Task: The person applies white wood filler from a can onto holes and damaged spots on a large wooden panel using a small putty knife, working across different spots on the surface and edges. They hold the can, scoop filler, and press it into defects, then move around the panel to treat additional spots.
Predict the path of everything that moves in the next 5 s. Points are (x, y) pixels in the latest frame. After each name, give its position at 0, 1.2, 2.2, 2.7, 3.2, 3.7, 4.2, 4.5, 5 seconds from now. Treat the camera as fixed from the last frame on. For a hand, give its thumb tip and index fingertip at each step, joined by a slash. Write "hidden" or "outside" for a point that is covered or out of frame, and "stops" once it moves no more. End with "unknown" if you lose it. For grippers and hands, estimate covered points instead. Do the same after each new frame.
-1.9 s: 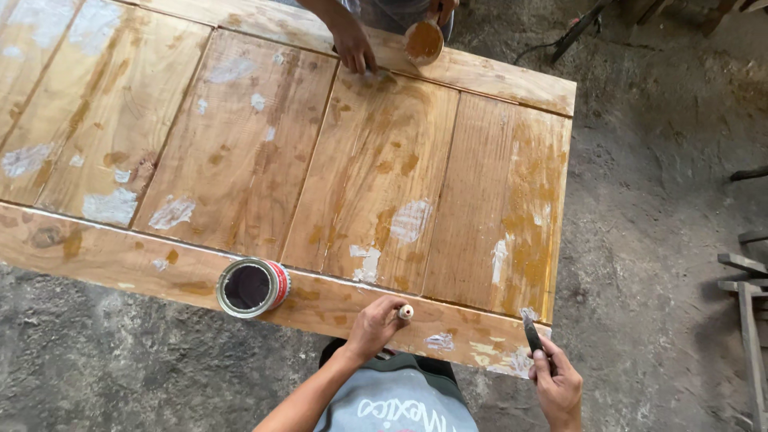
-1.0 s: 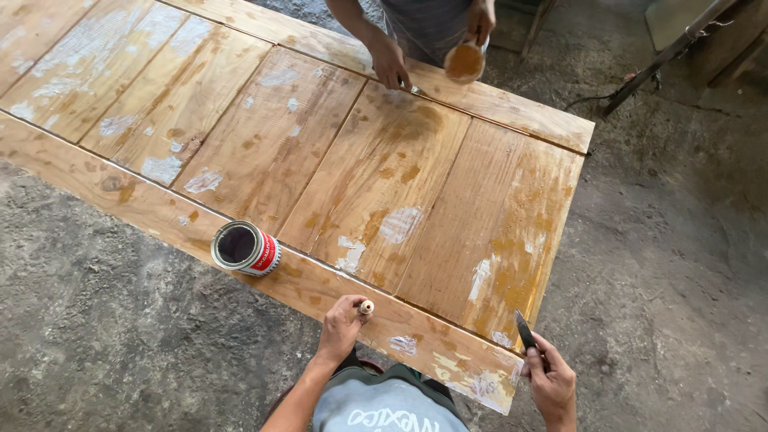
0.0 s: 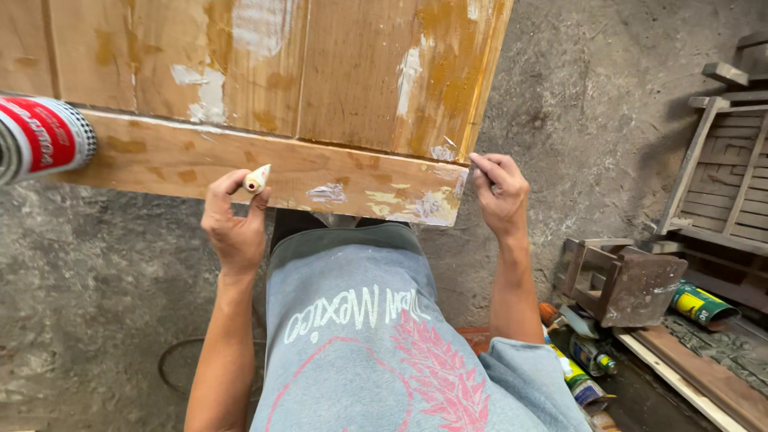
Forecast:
small putty knife: (475, 166) (409, 186) (384, 216) (382, 240) (383, 222) (380, 221) (282, 293) (273, 304) (269, 304)
small white squeeze tube: (256, 180) (210, 230) (192, 266) (194, 284) (193, 291) (192, 297) (168, 304) (169, 314) (180, 317)
left hand: (268, 186)/(244, 174) (227, 233)/(198, 227) (206, 270)/(180, 261) (210, 289)/(184, 283) (208, 296)/(184, 290) (207, 304)/(184, 294) (186, 302)/(161, 297) (188, 312)/(161, 310) (197, 317)/(171, 312)
right hand: (476, 170)/(473, 153) (418, 194)/(399, 188) (405, 227)/(382, 219) (398, 248)/(377, 238) (405, 233)/(387, 223) (402, 236)/(381, 224) (310, 300)/(284, 295) (300, 304)/(273, 302) (302, 308)/(274, 304)

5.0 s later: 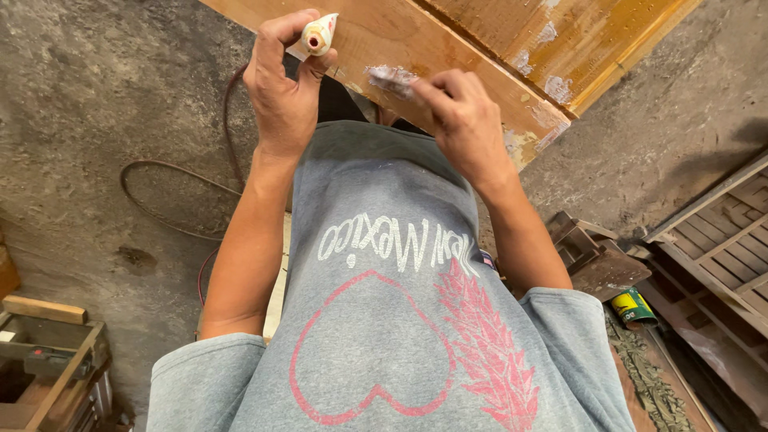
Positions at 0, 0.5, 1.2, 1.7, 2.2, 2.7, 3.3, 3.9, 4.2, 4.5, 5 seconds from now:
small putty knife: (406, 82) (413, 93) (592, 89) (581, 90) (615, 52) (612, 36) outside outside outside (569, 1) (550, 44)
small white squeeze tube: (318, 35) (328, 54) (319, 39) (310, 22) (329, 7) outside outside outside outside outside outside
left hand: (337, 47)/(310, 21) (348, 64)/(320, 39) (339, 43)/(306, 24) (330, 34)/(295, 11) (348, 23)/outside outside outside outside outside outside outside
right hand: (438, 105)/(415, 82) (440, 111)/(426, 90) (591, 127)/(602, 101) (590, 124)/(594, 96) (615, 93)/(616, 67) (622, 71)/(626, 46) (642, 21)/outside (674, 8)/outside outside (592, 24)/(594, 3) (551, 64)/(558, 45)

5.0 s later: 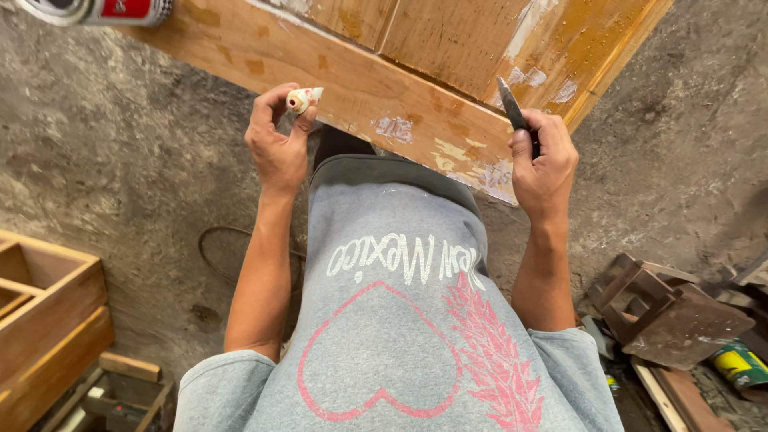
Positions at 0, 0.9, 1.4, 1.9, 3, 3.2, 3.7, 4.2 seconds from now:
small putty knife: (515, 113) (483, 181) (519, 107) (513, 34) (483, 59) (500, 69) (493, 56) (558, 36)
small white squeeze tube: (302, 100) (325, 66) outside outside outside outside outside outside
left hand: (316, 106)/(293, 90) (337, 87)/(331, 45) outside outside outside outside outside outside
right hand: (519, 126)/(521, 113) (485, 197)/(497, 183) (493, 128)/(515, 106) (500, 65)/(523, 33) (458, 82)/(481, 56) (478, 81)/(495, 71) (502, 43)/(487, 58) (544, 53)/(573, 38)

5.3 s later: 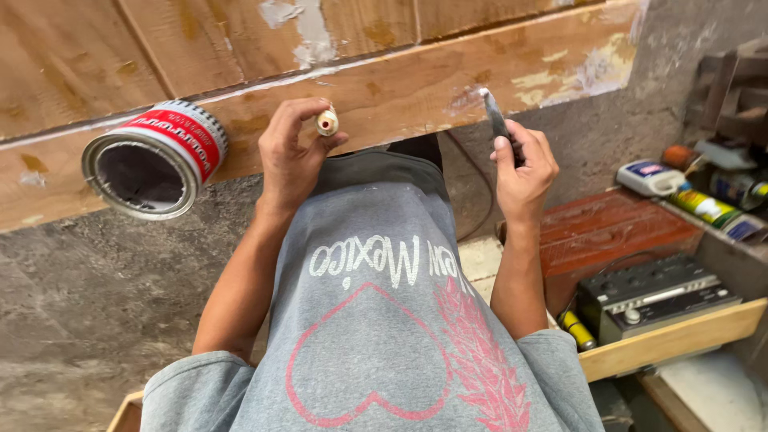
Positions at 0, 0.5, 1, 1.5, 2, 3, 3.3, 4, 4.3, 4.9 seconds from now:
small putty knife: (497, 121) (493, 50) outside outside outside (350, 9) outside outside outside outside
small white squeeze tube: (326, 122) (337, 116) (338, 142) (326, 195) (332, 207) (309, 215) (307, 208) (304, 186) (304, 169) (311, 154)
left hand: (343, 133)/(325, 105) (361, 128)/(332, 101) (364, 148)/(328, 131) (349, 186)/(316, 186) (353, 197)/(320, 199) (333, 208)/(295, 207) (332, 200)/(294, 200) (330, 178)/(291, 178) (328, 160)/(291, 159) (333, 153)/(300, 146)
right hand: (504, 138)/(508, 124) (502, 68)/(499, 44) outside outside outside outside outside outside outside outside

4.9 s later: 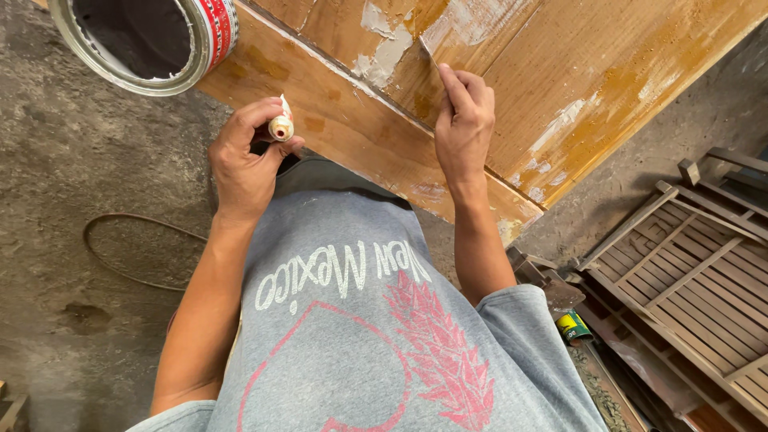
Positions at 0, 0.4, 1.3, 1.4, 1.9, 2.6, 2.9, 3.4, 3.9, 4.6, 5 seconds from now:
small putty knife: (432, 58) (452, 65) (431, 74) (417, 91) (440, 75) (458, 79) (420, 97) (423, 38) (392, 86) (444, 219) (440, 190)
small white squeeze tube: (282, 124) (281, 127) (285, 131) (286, 130) (288, 127) (282, 122) (239, 135) (208, 242) (215, 219) (207, 206) (157, 13)
left hand: (299, 138)/(280, 110) (297, 141)/(279, 113) (301, 144)/(285, 117) (301, 142)/(285, 115) (306, 140)/(283, 113) (300, 135)/(276, 109) (259, 148)/(225, 124) (206, 216)/(186, 218) (216, 193)/(194, 193) (196, 175)/(205, 181) outside
right hand: (447, 89)/(442, 61) (455, 104)/(449, 66) (438, 117)/(433, 86) (433, 125)/(425, 95) (454, 108)/(445, 81) (468, 97)/(454, 72) (441, 125)/(419, 96) (440, 72)/(426, 42) (405, 94)/(393, 76) (439, 204)/(434, 203) (439, 180)/(444, 169)

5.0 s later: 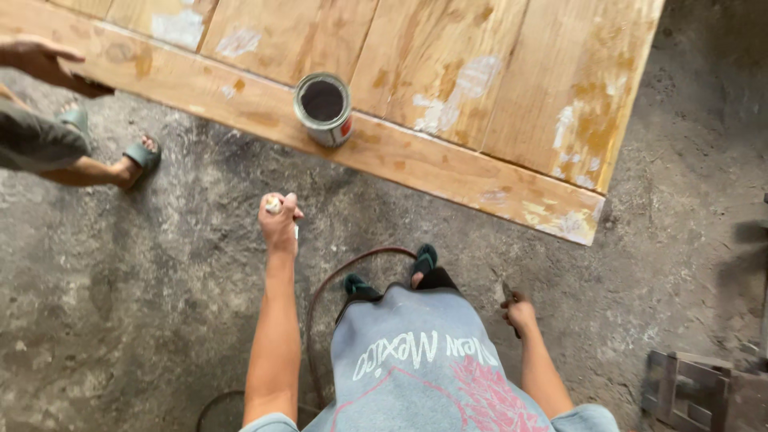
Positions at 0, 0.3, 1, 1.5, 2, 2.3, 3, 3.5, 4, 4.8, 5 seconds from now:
red and white filler can: (324, 109) (324, 109) (332, 130) (352, 167) (351, 292) (305, 350) (346, 333) (377, 321) (412, 318) (449, 345) (445, 342)
small putty knife: (510, 301) (504, 305) (507, 323) (506, 373) (502, 385) (543, 371) hidden hidden (574, 213) (524, 179) (526, 192)
small white squeeze tube: (276, 209) (306, 141) (278, 107) (269, 139) (284, 273) (252, 338) (292, 336) (322, 334) (365, 353) (419, 384) (413, 381)
left hand: (293, 191)/(283, 196) (327, 155)/(300, 129) (292, 143)/(283, 100) (286, 187)/(278, 149) (307, 288)/(288, 260) (286, 346)/(252, 331) (353, 353)/(320, 348) (354, 325)/(319, 318) (393, 331)/(355, 335) (442, 357)/(403, 369) (437, 355)/(400, 368)
right hand: (505, 290)/(505, 281) (500, 295)/(496, 288) (512, 310)/(507, 302) (510, 364)/(507, 356) (500, 379)/(500, 370) (536, 366)/(538, 358) (463, 329)/(454, 325) (365, 337)/(343, 337) (570, 219)/(566, 204) (520, 186)/(515, 164) (532, 201)/(519, 182)

